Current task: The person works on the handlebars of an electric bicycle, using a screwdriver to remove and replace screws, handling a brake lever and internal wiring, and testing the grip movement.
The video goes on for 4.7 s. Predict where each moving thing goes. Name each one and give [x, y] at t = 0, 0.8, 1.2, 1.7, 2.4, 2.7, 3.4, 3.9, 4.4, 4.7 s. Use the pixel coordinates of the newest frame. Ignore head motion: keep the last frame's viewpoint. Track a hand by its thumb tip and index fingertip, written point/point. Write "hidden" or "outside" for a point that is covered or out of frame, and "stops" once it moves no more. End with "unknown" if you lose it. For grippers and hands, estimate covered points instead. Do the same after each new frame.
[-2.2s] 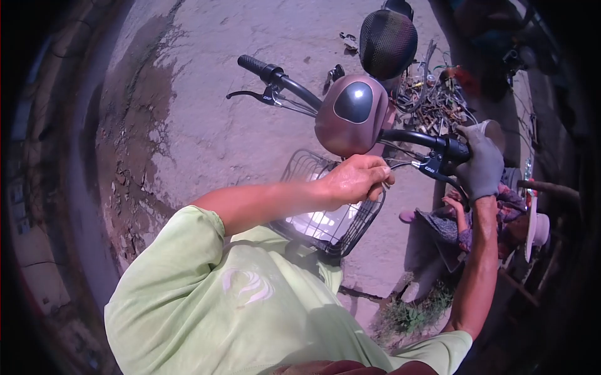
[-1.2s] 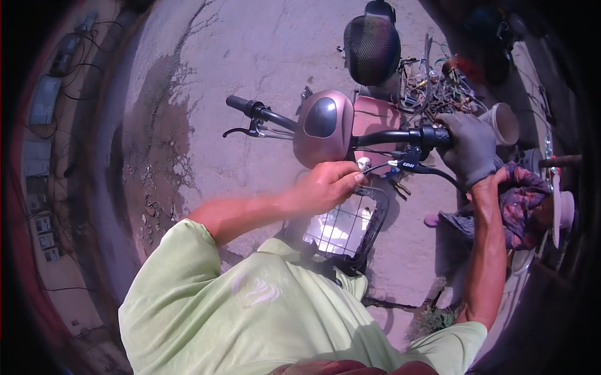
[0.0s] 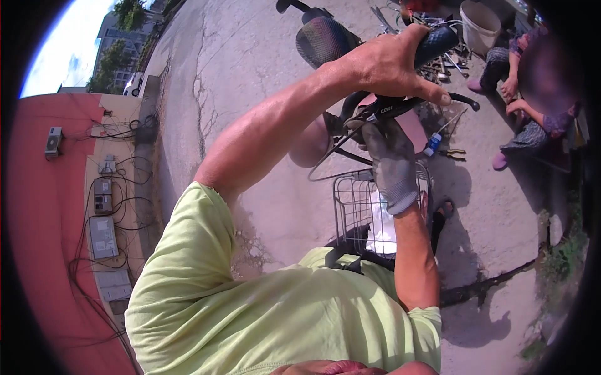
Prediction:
black e-bike handlebar with pink display housing: [324, 131] [320, 129] [324, 130] [320, 133] [319, 138] stops
black brake cable: [334, 147] [328, 147] [330, 147] [329, 144] [327, 150] [328, 149] [326, 152] stops
black brake lever: [415, 101] [400, 76] [394, 78] [398, 73] [395, 78] [394, 79] [397, 75] stops
left hand: [442, 105]/[417, 36] [419, 69]/[381, 25] [416, 67]/[379, 26] [416, 64]/[374, 23] [418, 64]/[379, 29] [417, 64]/[378, 28] [420, 52]/[380, 33] [418, 48]/[382, 36] [412, 46]/[381, 37] [413, 45]/[381, 36]
right hand: [362, 128]/[361, 122] [354, 103]/[352, 107] [355, 101]/[351, 104] [351, 95]/[352, 96] [350, 104]/[350, 106] [351, 102]/[348, 108] [345, 107]/[348, 112] [344, 109]/[346, 109] [357, 96]/[356, 101] [361, 95]/[356, 95]

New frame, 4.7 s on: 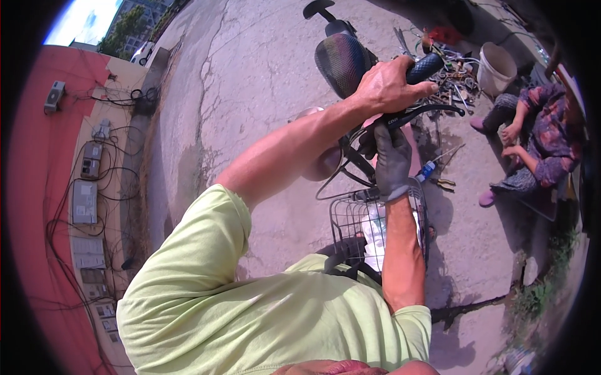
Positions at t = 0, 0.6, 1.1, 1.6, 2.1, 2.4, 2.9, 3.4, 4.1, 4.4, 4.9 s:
black e-bike handlebar with pink display housing: [329, 157] [332, 154] [331, 149] [328, 147] [327, 145] [328, 151] [345, 159] [353, 160] [356, 157] [356, 151] [360, 151]
black brake cable: [336, 172] [339, 169] [341, 168] [338, 167] [337, 170] [339, 170] [363, 158] [373, 158] [371, 159] [381, 157] [384, 159]
black brake lever: [415, 112] [416, 109] [405, 112] [402, 109] [413, 111] [417, 112] [423, 104] [427, 105] [429, 101] stops
left hand: [435, 90]/[407, 72] [439, 98]/[409, 60] [439, 108]/[447, 60] [432, 95]/[441, 60] [457, 102]/[442, 53] [460, 94]/[442, 55] [451, 75]/[440, 52] stops
right hand: [378, 125]/[373, 123] [377, 123]/[371, 132] [371, 122]/[369, 130] [362, 129]/[358, 141] [363, 135]/[352, 143] [377, 127]/[373, 128] [389, 115]/[389, 119] [392, 118]/[390, 121] [391, 116]/[389, 119] [393, 116]/[391, 118] [398, 116]/[393, 116]

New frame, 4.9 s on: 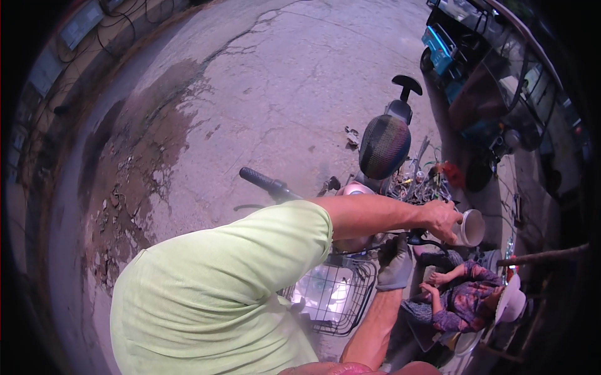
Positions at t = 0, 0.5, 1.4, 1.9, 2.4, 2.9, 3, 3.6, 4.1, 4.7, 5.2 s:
black brake cable: [368, 250] [368, 250] [363, 250] [361, 267] [369, 240] [376, 237] [378, 236] [376, 238] [378, 239] [366, 246] [388, 240]
black brake lever: [426, 242] [426, 241] [425, 239] [421, 242] [421, 237] [425, 234] [425, 235] [426, 234] [428, 236] [424, 229] [420, 218]
left hand: [452, 244]/[458, 221] [453, 242]/[458, 221] [454, 241]/[459, 222] [454, 242]/[458, 223] [451, 237]/[455, 216] [454, 235]/[455, 213] [453, 234]/[454, 213] [452, 233]/[456, 214] [454, 234]/[458, 214] [452, 227]/[451, 206] [447, 216]/[446, 196]
right hand: [401, 236]/[397, 231] [401, 236]/[398, 231] [396, 233]/[392, 232] [388, 245]/[374, 253] [394, 234]/[385, 231] [403, 228]/[397, 231] [404, 230]/[397, 230] [402, 229]/[399, 228] [403, 230]/[400, 228] [385, 238]/[377, 235] [389, 243]/[376, 240]

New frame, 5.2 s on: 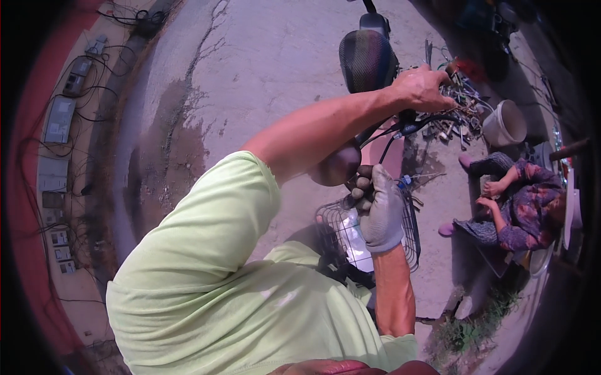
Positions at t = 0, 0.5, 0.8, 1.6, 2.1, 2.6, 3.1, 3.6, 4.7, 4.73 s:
black brake cable: [380, 161] [377, 189] [364, 178] [360, 167] [365, 159] [365, 163] [364, 161] [362, 156] [357, 157] [356, 157]
left hand: [455, 107]/[446, 84] [445, 95]/[434, 77] [449, 103]/[442, 86] [449, 100]/[438, 84] [450, 103]/[439, 87] [452, 103]/[442, 91] [453, 107]/[443, 92] [454, 106]/[443, 91] [389, 144]/[405, 95] [386, 145]/[404, 93]
right hand: [382, 165]/[365, 166] [367, 203]/[347, 214] [358, 194]/[336, 212] [405, 133]/[391, 134] [400, 129]/[395, 136] [401, 130]/[398, 132] [400, 131]/[392, 138] [397, 131]/[394, 136] [402, 134]/[398, 141] [401, 134]/[396, 140]

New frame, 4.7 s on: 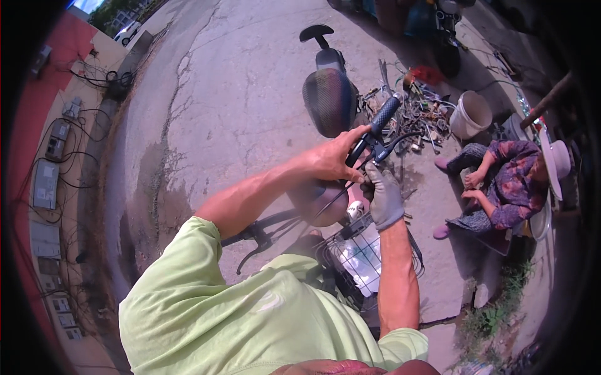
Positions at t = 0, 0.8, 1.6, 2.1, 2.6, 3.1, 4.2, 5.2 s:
black brake cable: [336, 196] [342, 208] [342, 208] [337, 206] [335, 205] stops
left hand: [360, 179]/[367, 127] [359, 188]/[365, 128] [358, 187]/[368, 135] [356, 186]/[365, 138] stops

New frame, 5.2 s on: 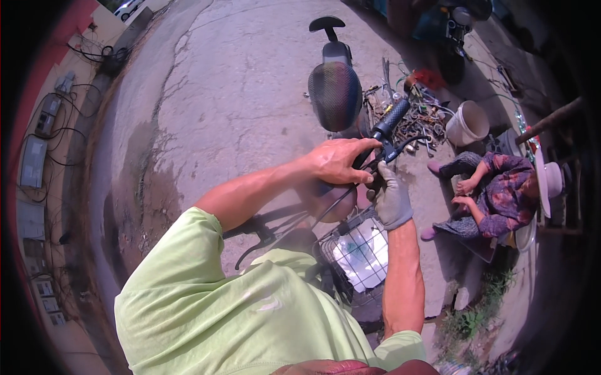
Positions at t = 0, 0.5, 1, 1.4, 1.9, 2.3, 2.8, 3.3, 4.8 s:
black brake cable: [336, 202] [348, 209] [367, 208] [357, 193] [372, 181] [368, 176] [370, 181] [366, 180] [366, 201]
left hand: [367, 180]/[376, 142] [360, 187]/[386, 147] [356, 185]/[378, 146] [362, 186]/[378, 143] [361, 183]/[377, 143] [360, 185]/[376, 151] [361, 189]/[376, 152] stops
right hand: [381, 165]/[375, 165] [382, 167]/[375, 167] [347, 233]/[345, 231] [282, 240]/[294, 240] [385, 179]/[373, 178] [384, 169]/[377, 162] [380, 169]/[377, 173] [388, 166]/[379, 161] [389, 165]/[381, 162]

